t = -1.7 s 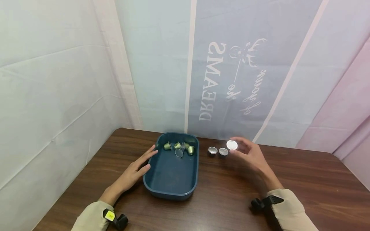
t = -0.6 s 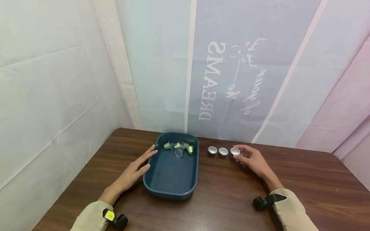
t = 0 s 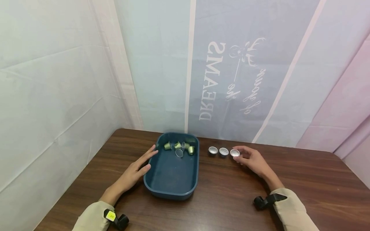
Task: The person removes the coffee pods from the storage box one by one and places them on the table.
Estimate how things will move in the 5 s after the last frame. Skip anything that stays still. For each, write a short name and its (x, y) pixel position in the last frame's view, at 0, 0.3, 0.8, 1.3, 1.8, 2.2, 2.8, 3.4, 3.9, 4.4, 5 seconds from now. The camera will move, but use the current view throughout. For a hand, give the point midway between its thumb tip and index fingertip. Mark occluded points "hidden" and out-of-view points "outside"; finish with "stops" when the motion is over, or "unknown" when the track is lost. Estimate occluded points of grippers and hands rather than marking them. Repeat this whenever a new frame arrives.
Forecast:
right hand: (237, 155) (237, 155) (237, 154) (238, 154) (240, 151) (240, 150) (224, 148) (202, 145) (189, 148) (184, 151) (181, 153)

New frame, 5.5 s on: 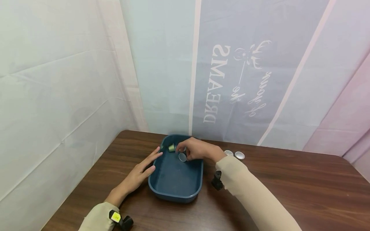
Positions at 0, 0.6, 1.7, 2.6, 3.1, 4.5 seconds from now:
green coffee pod with silver lid: (182, 157) (179, 159) (178, 159) (188, 148) (201, 143) (250, 147)
right hand: (184, 156) (180, 162) (178, 162) (188, 151) (203, 146) (253, 147)

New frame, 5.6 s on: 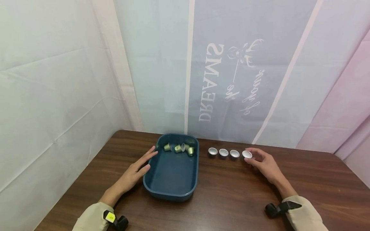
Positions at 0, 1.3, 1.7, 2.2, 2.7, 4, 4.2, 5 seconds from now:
right hand: (250, 156) (248, 157) (248, 157) (248, 157) (253, 151) (199, 144) (193, 144) (176, 145)

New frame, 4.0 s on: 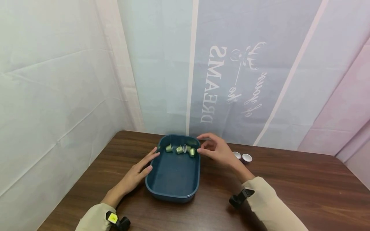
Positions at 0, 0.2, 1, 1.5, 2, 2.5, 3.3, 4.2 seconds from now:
green coffee pod with silver lid: (169, 148) (169, 148) (169, 148) (169, 148) (169, 148) (170, 149) (171, 154) (169, 159)
right hand: (201, 145) (195, 145) (178, 146) (172, 146) (171, 149) (170, 153) (171, 155) (171, 160)

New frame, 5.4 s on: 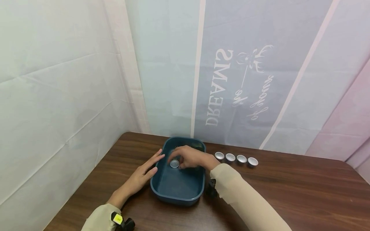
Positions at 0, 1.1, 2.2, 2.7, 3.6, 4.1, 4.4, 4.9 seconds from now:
green coffee pod with silver lid: (175, 164) (174, 164) (173, 158) (184, 151) (217, 151) (226, 159) (223, 165) (222, 169)
right hand: (175, 167) (172, 167) (173, 160) (185, 152) (220, 152) (228, 161) (226, 167) (224, 170)

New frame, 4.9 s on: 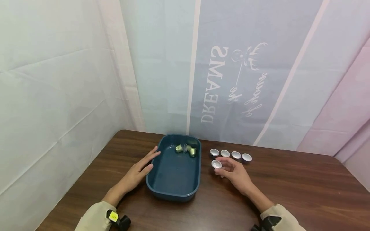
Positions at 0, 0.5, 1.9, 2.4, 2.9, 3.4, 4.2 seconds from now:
right hand: (219, 166) (217, 169) (218, 167) (218, 167) (220, 166) (224, 163) (208, 156)

